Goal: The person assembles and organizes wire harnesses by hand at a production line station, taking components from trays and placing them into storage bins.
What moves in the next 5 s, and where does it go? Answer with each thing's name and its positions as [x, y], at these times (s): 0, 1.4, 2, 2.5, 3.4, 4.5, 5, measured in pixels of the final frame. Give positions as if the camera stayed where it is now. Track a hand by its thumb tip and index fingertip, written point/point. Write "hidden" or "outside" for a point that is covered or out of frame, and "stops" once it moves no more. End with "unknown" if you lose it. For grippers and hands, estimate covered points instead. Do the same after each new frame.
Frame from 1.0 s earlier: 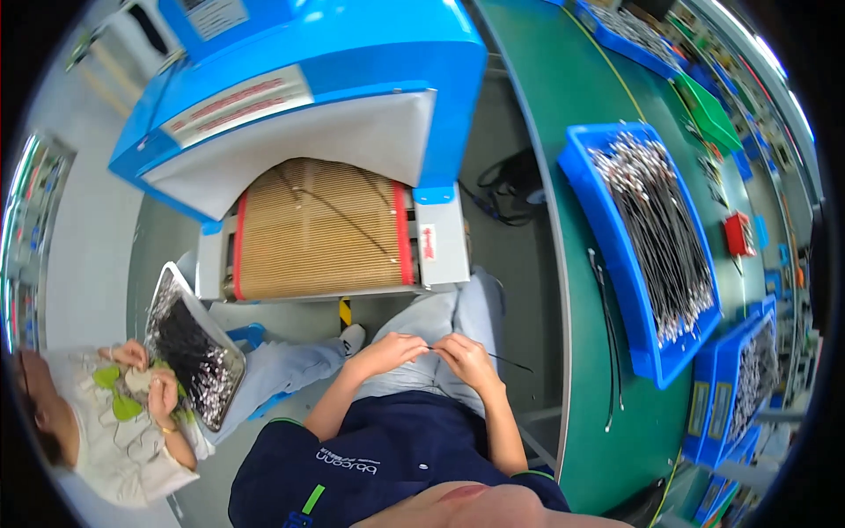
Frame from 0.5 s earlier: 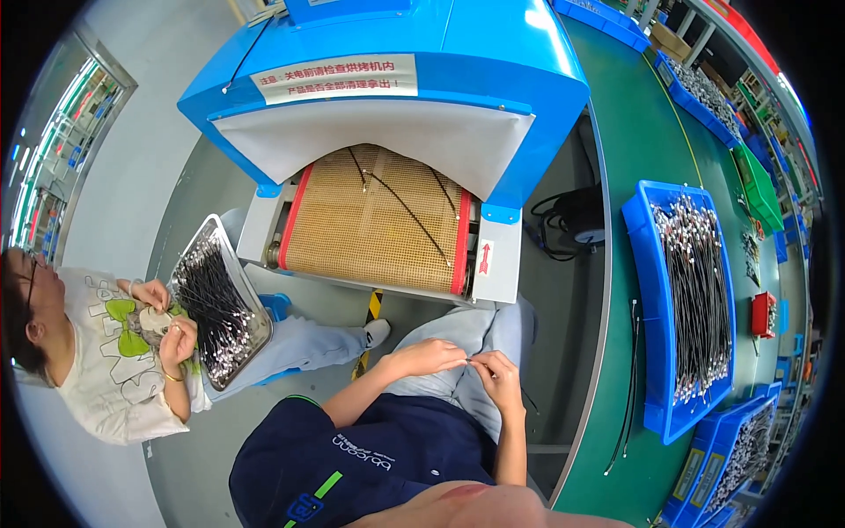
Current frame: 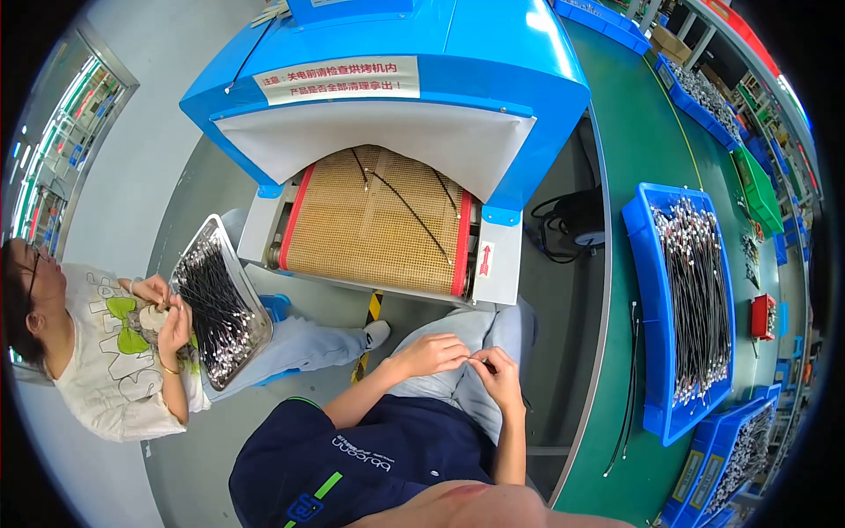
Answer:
black cable with metal end connectors: [515, 384] [473, 318] [472, 323] [437, 290] [439, 247] stops
black cable with metal end connectors: [630, 400] [630, 400] [630, 400] [630, 400] [631, 391] [488, 365] [525, 382]
left hand: [463, 363]/[464, 355] [388, 303]/[388, 297] [379, 303]/[380, 298] [365, 266]/[365, 261] [361, 236]/[363, 220] [435, 341]/[442, 333] [459, 363]/[458, 362]
right hand: [470, 361]/[476, 359] [526, 352]/[529, 348] [524, 357]/[528, 356] [490, 339]/[496, 338] [628, 393]/[637, 389] [495, 374]/[496, 364] [475, 366]/[476, 357]

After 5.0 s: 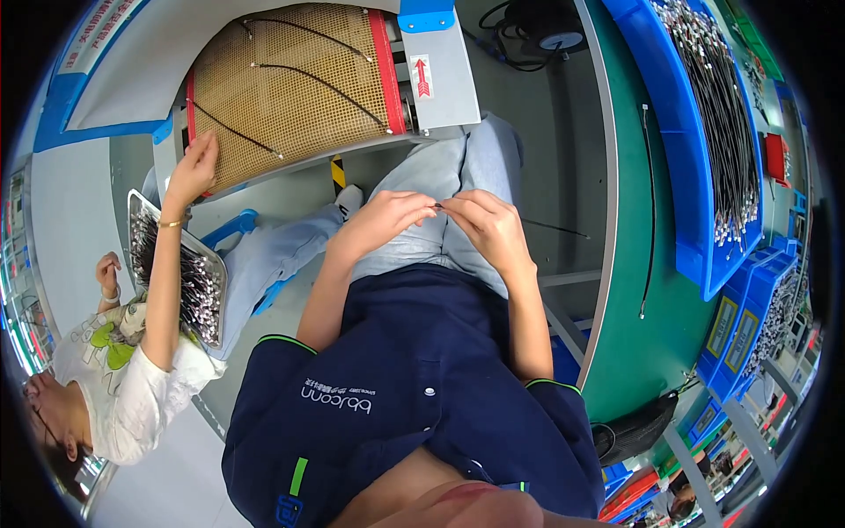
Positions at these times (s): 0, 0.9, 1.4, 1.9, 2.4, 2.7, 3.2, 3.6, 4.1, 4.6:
black cable with metal end connectors: [520, 220] [476, 222] [480, 218] [450, 207] [419, 189] [409, 189] [408, 189] [403, 190] [398, 190] [325, 109]
left hand: [430, 215]/[430, 212] [426, 218]/[427, 208] [424, 217]/[427, 208] [401, 206]/[401, 199] [328, 193]/[327, 187] [320, 196]/[317, 190] [312, 199]/[309, 195] [310, 199]/[306, 194] [303, 192]/[301, 187] [258, 95]/[256, 91]
right hand: [451, 213]/[449, 202] [443, 219]/[444, 210] [449, 219]/[452, 212] [464, 218]/[463, 209] [509, 204]/[508, 195] [505, 204]/[507, 197] [502, 202]/[506, 195] [497, 203]/[504, 199] [490, 208]/[496, 204] [410, 156]/[414, 152]

